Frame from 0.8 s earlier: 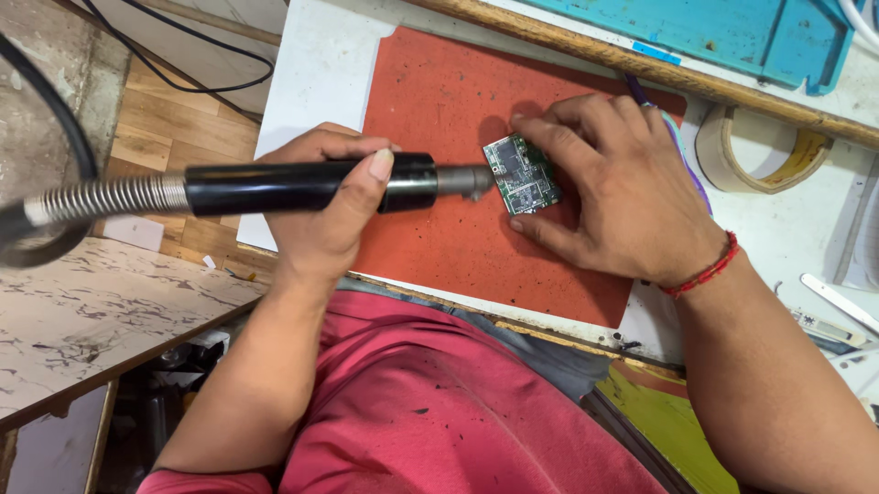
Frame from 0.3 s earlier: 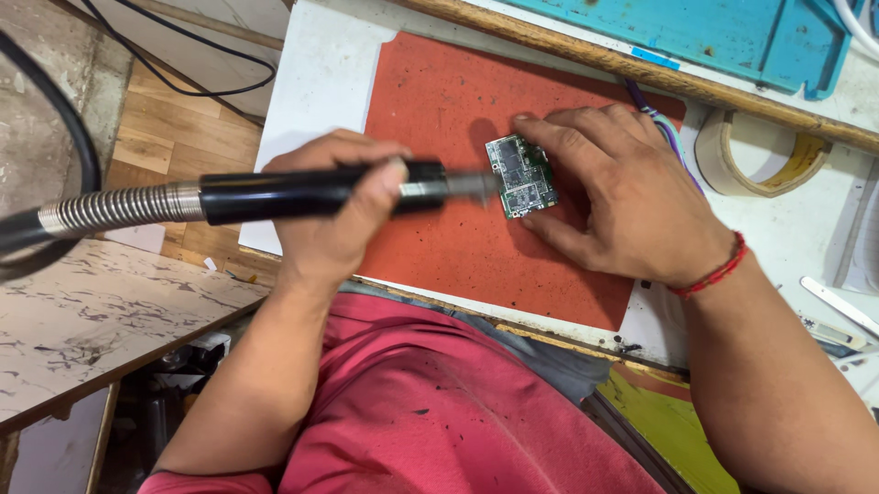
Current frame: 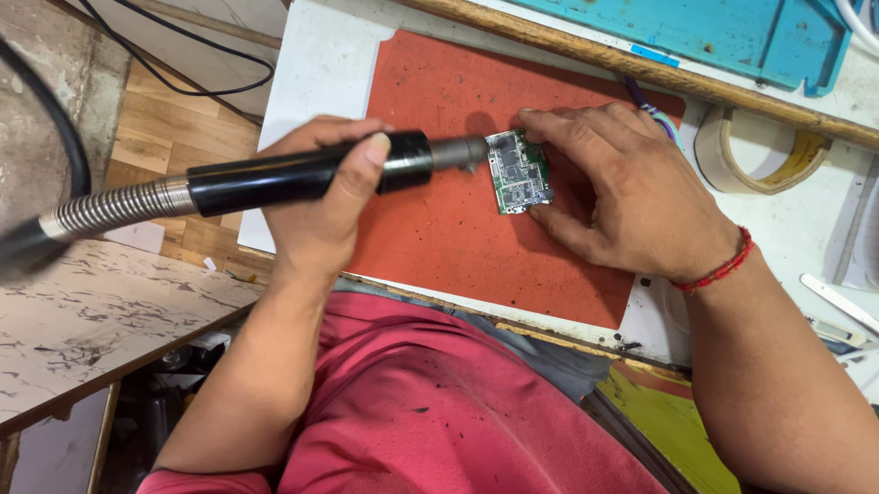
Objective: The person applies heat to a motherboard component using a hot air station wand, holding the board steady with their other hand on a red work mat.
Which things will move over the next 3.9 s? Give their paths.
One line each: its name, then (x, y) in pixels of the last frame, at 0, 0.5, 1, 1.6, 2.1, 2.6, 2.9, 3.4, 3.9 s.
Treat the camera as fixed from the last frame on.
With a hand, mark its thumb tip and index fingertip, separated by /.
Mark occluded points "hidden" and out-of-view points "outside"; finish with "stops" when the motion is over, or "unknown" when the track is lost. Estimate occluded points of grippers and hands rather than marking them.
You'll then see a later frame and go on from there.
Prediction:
black hot air wand with hose: (305, 174) (316, 187) (325, 198) (307, 173) (273, 177) outside outside outside outside
left hand: (379, 147)/(375, 133) (397, 172)/(397, 155) (408, 188)/(403, 170) (377, 144)/(372, 129) (314, 151)/(274, 138) outside outside outside outside

